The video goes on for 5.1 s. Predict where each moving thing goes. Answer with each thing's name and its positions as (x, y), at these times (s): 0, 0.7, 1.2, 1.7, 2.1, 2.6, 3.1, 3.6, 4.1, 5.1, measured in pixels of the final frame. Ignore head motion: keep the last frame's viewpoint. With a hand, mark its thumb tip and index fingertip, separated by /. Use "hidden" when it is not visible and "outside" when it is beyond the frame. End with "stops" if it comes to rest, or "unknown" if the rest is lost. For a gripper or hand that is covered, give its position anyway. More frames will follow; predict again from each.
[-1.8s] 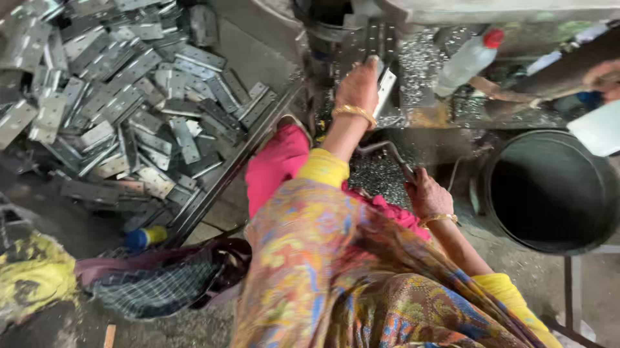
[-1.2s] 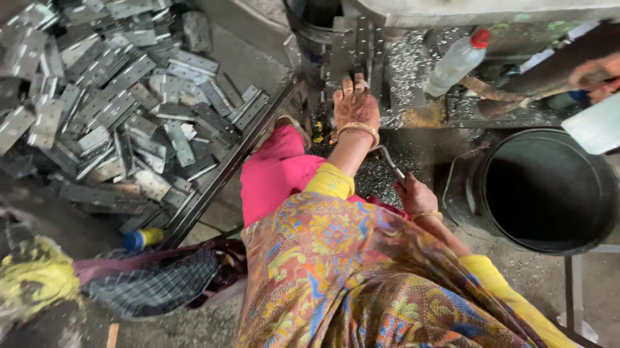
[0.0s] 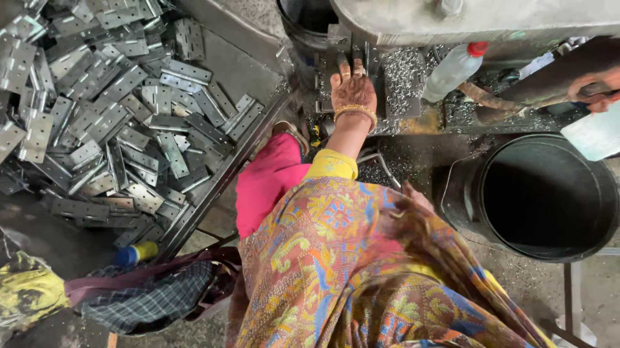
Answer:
steel hinge: (358, 56) (385, 93) (359, 88) (363, 75) (365, 65) (366, 60) stops
steel hinge: (209, 106) (209, 106) (209, 106) (209, 106) (209, 106) (209, 106) (209, 106) (209, 106) (234, 84) (362, 94)
left hand: (361, 84)/(360, 71) (389, 98)/(387, 85) (368, 112)/(361, 105) (363, 109)/(360, 102) (364, 104)/(363, 96) (367, 94)/(364, 83) (367, 94)/(365, 75) (272, 104)/(266, 88) (235, 97)/(225, 84) (365, 121)/(360, 106)
right hand: (393, 190)/(405, 188) (394, 184)/(411, 173) (406, 177)/(419, 168) (402, 184)/(416, 185) (400, 189)/(418, 187) (401, 189)/(415, 186) (396, 186)/(411, 189) (399, 187)/(409, 184) (396, 194)/(406, 191) (399, 178)/(414, 167)

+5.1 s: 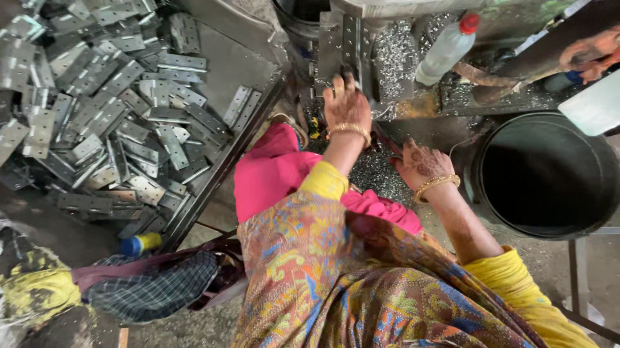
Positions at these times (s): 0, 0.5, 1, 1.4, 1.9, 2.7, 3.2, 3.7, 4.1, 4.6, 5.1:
bent metal lever handle: (383, 137) (379, 138) (377, 146) (377, 146) (379, 144) (382, 142) (382, 139) (379, 148) (376, 145) (380, 151) (380, 148)
steel hinge: (350, 77) (350, 51) (348, 57) (347, 56) (350, 49) (371, 90) (353, 82) (350, 71) (347, 60) (351, 73) (352, 69)
left hand: (357, 106)/(353, 91) (351, 94)/(350, 86) (353, 85)/(349, 79) (351, 89)/(347, 76) (355, 77)/(353, 68) (371, 101)/(379, 84) (356, 106)/(352, 96) (355, 99)/(353, 91) (353, 100)/(354, 87) (353, 101)/(352, 90) (353, 99)/(351, 84)
right hand: (396, 162)/(411, 150) (396, 167)/(412, 165) (395, 173)/(408, 174) (391, 174)/(403, 169) (394, 174)/(409, 172) (388, 167)/(406, 153) (390, 168)/(407, 147) (393, 180)/(406, 177) (390, 174)/(404, 175) stops

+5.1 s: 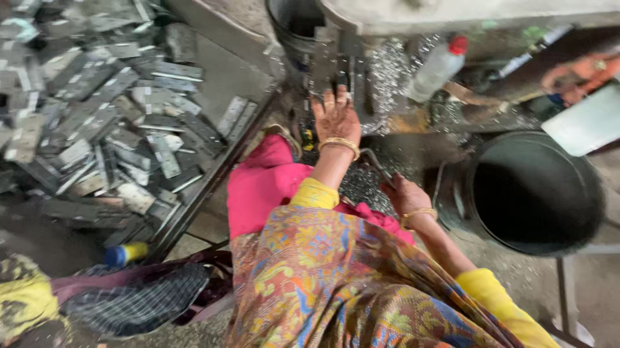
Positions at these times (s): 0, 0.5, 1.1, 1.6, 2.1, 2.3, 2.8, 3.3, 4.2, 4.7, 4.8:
bent metal lever handle: (371, 156) (369, 157) (372, 159) (373, 157) (371, 154) (375, 145) (369, 135) (376, 138) (376, 154) stops
steel hinge: (345, 77) (344, 75) (348, 71) (346, 60) (340, 51) (354, 49) (354, 49) (354, 49) (354, 49) hidden hidden
steel hinge: (237, 118) (237, 118) (237, 118) (237, 118) (237, 118) (237, 118) (237, 100) (255, 94) (352, 83) (353, 72) (351, 73)
left hand: (345, 106)/(344, 92) (345, 104)/(344, 89) (348, 103)/(349, 87) (350, 94)/(347, 80) (348, 79)/(349, 62) (313, 99)/(312, 78) (255, 111)/(230, 93) (261, 99)/(247, 83) (351, 97)/(348, 84) (350, 106)/(349, 91) (349, 102)/(347, 91)
right hand: (380, 180)/(393, 180) (380, 184)/(394, 185) (381, 189)/(395, 189) (383, 189)/(396, 188) (382, 183)/(389, 186) (395, 187)/(409, 177) (393, 158)/(410, 145) (393, 159)/(410, 154) (385, 181)/(400, 185) (384, 184)/(396, 184) (386, 182)/(401, 182)

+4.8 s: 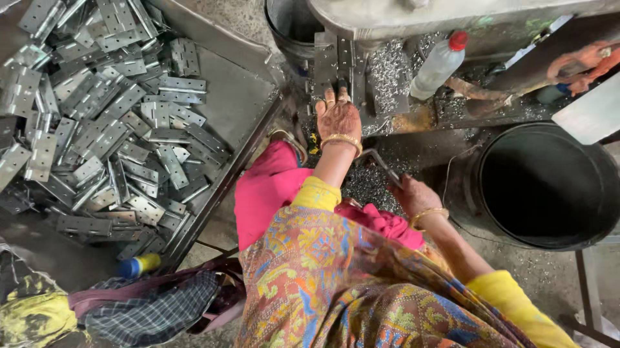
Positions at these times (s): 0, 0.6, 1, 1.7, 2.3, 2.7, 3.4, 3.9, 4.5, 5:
steel hinge: (346, 79) (349, 71) (350, 68) (341, 59) (360, 115) (352, 97) (347, 83) (348, 79) (341, 60) (344, 54)
left hand: (347, 107)/(345, 97) (349, 105)/(348, 91) (348, 96)/(347, 88) (344, 87)/(342, 76) (360, 135)/(355, 121) (359, 110)/(343, 93) (350, 115)/(346, 89) (349, 112)/(351, 107) (347, 92)/(345, 82) (355, 86)/(348, 74)
right hand: (390, 183)/(405, 183) (389, 179)/(404, 181) (389, 185)/(404, 187) (391, 184)/(405, 182) (400, 159)/(405, 151) (394, 161)/(403, 157) (387, 179)/(401, 179) (392, 183)/(406, 184) stops

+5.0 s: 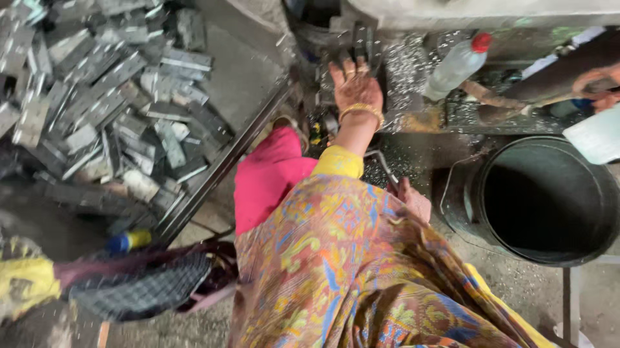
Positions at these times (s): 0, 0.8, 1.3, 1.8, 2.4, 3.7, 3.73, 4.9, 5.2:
bent metal lever handle: (381, 157) (374, 126) (380, 129) (381, 140) (391, 153) (382, 155) (381, 155) (383, 141) (390, 147)
steel hinge: hidden hidden hidden (203, 93) (358, 102) (369, 58) (368, 57) (369, 104) (369, 68)
left hand: (370, 81)/(364, 68) (259, 106)/(247, 86) (215, 87)/(207, 68) (233, 119)/(214, 103) (375, 127)/(367, 111) (366, 91)/(364, 79) (366, 91)/(364, 80) (362, 129)/(359, 114) (385, 78)/(373, 65)
right hand: (390, 186)/(404, 187) (419, 137)/(424, 138) (428, 143)/(434, 148) (406, 166)/(417, 160) (402, 177)/(413, 166) (388, 188)/(400, 190) (390, 187)/(403, 189) (402, 158)/(414, 139) (400, 150)/(411, 145)

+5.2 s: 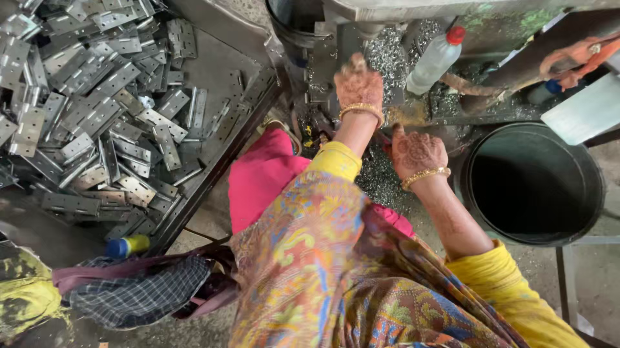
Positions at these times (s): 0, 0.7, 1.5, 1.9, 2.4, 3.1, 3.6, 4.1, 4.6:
bent metal lever handle: (382, 141) (374, 152) (371, 150) (369, 149) (370, 149) (376, 147) stops
steel hinge: (356, 66) (349, 74) (342, 55) (341, 46) (339, 46) (354, 45) stops
steel hinge: (257, 87) (257, 87) (257, 87) (257, 87) (255, 85) (254, 84) (250, 92) (337, 94) (350, 78)
left hand: (372, 74)/(360, 63) (352, 100)/(347, 85) (347, 87)/(341, 70) (351, 77)/(341, 67) (346, 79)/(342, 63) (252, 89)/(253, 87) (254, 87)/(251, 82) (342, 101)/(344, 95) (354, 99)/(349, 90)
right hand: (391, 143)/(402, 138) (386, 184)/(398, 182) (380, 178)/(392, 176) (379, 177)/(394, 179) (379, 179)/(393, 183) (391, 182)/(409, 186) (386, 184)/(400, 187) (384, 184)/(396, 185) (386, 179)/(402, 180)

